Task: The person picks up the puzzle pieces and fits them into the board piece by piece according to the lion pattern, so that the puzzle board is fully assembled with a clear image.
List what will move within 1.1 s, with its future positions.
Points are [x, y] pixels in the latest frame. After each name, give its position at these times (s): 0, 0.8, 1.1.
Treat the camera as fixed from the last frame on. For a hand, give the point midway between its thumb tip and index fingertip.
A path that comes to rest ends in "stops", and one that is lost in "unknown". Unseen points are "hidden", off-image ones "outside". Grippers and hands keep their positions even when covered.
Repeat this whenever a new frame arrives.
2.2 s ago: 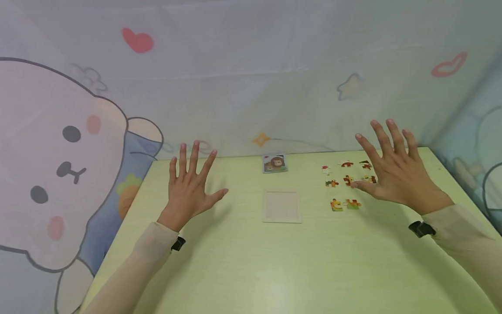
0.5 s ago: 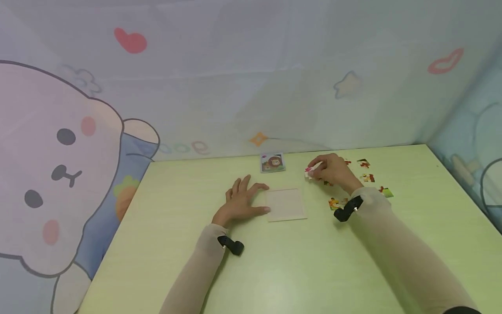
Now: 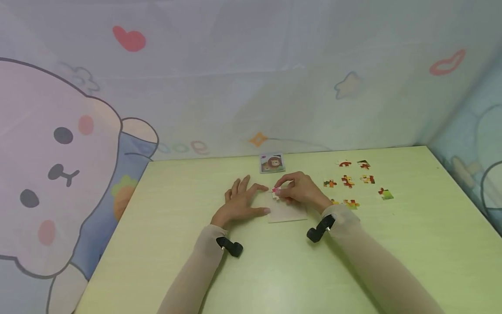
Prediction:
right hand: [273, 189] [272, 186] [297, 163]

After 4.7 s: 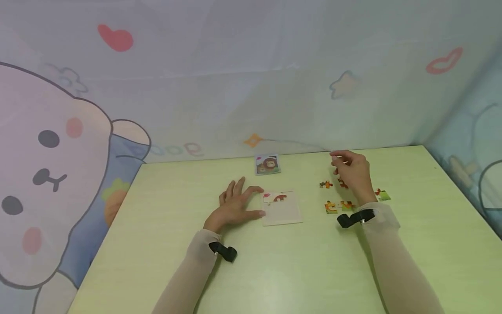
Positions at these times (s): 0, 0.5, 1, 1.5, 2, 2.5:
puzzle piece with dark corner and mane: hidden [360, 163] [362, 164] [357, 161] [339, 160] [313, 171]
right hand: [325, 156] [354, 158] [356, 162] [350, 158] [333, 156] [310, 166]

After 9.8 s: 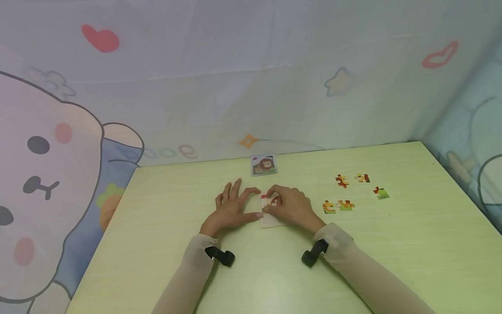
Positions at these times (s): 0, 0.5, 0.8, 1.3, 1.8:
right hand: [263, 200] [264, 202] [263, 202] [263, 203] [270, 188]

